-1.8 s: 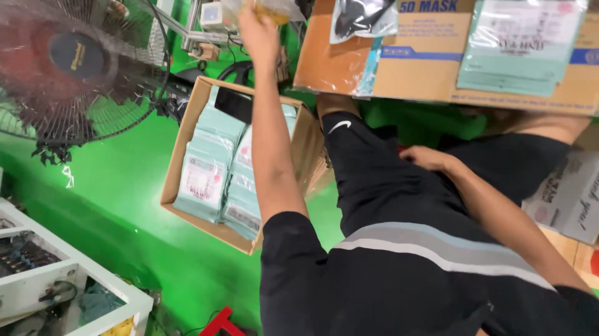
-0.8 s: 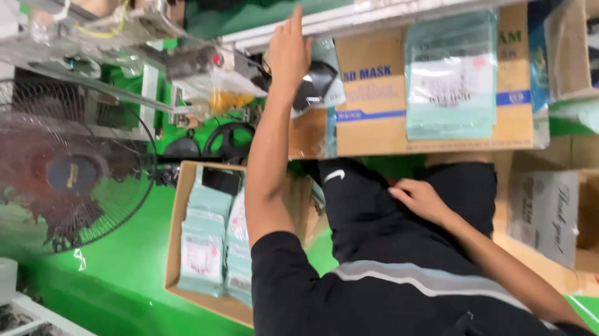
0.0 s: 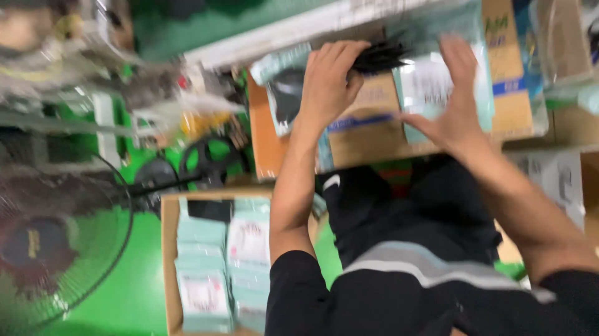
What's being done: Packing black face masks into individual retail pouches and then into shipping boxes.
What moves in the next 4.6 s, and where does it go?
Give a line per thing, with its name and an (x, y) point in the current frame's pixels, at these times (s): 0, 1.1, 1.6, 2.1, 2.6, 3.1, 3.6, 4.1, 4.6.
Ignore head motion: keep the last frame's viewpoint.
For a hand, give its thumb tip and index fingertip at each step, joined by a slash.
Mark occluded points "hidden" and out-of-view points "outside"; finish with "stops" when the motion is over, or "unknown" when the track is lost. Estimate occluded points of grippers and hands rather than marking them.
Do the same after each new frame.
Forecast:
stack of black face masks: (374, 58) (346, 122) (327, 138) (409, 144) (412, 164) (422, 165) (395, 156) (411, 203) (425, 202)
mint-green retail pouch: (440, 86) (440, 86) (440, 86) (401, 106) (424, 122) (457, 120) (401, 153) (414, 201) (427, 199)
left hand: (351, 72)/(364, 45) (339, 146)/(323, 123) (312, 159)/(296, 143) (389, 160)/(397, 153) (401, 172)/(401, 161) (408, 186)/(409, 176) (359, 175)/(360, 161) (420, 222)/(402, 196) (431, 211)/(431, 205)
right hand: (397, 112)/(442, 48) (343, 160)/(357, 103) (435, 136)/(429, 129) (421, 156)/(416, 147) (431, 181)/(441, 171) (444, 163)/(446, 146) (383, 227)/(377, 217) (440, 202)/(440, 193) (445, 213)/(446, 202)

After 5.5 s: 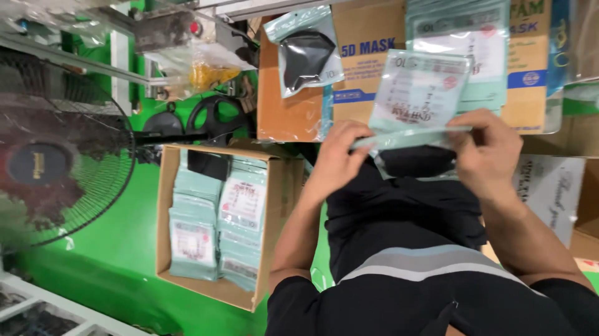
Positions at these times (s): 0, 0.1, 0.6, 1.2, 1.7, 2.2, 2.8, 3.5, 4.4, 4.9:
stack of black face masks: (415, 160) (393, 152) (318, 89) (300, 90) stops
mint-green retail pouch: (412, 152) (393, 147) (319, 78) (300, 80) stops
mint-green retail pouch: (419, 91) (419, 91) (439, 59) (469, 36) (463, 60) (463, 60) (463, 60) (463, 60) (443, 51) (437, 46)
stack of black face masks: hidden hidden hidden outside outside (321, 8) (350, 82) (354, 86) (440, 89) (428, 108)
stack of empty mint-green pouches: (459, 51) (459, 51) (442, 51) (460, 43) (468, 71) stops
left hand: (373, 146)/(370, 137) (348, 132)/(346, 125) (316, 23)/(306, 6) outside outside (312, 31)/outside (349, 111)/(319, 56) (341, 99)/(334, 87) (416, 97)/(421, 95) (408, 103)/(409, 98)
right hand: (447, 128)/(448, 130) (424, 112)/(428, 108) (420, 81)/(427, 45) (423, 68)/(429, 34) (357, 113)/(362, 81) (317, 114)/(332, 76) (356, 113)/(372, 65) (379, 117)/(391, 80) (460, 94)/(466, 87) (450, 103)/(484, 74)

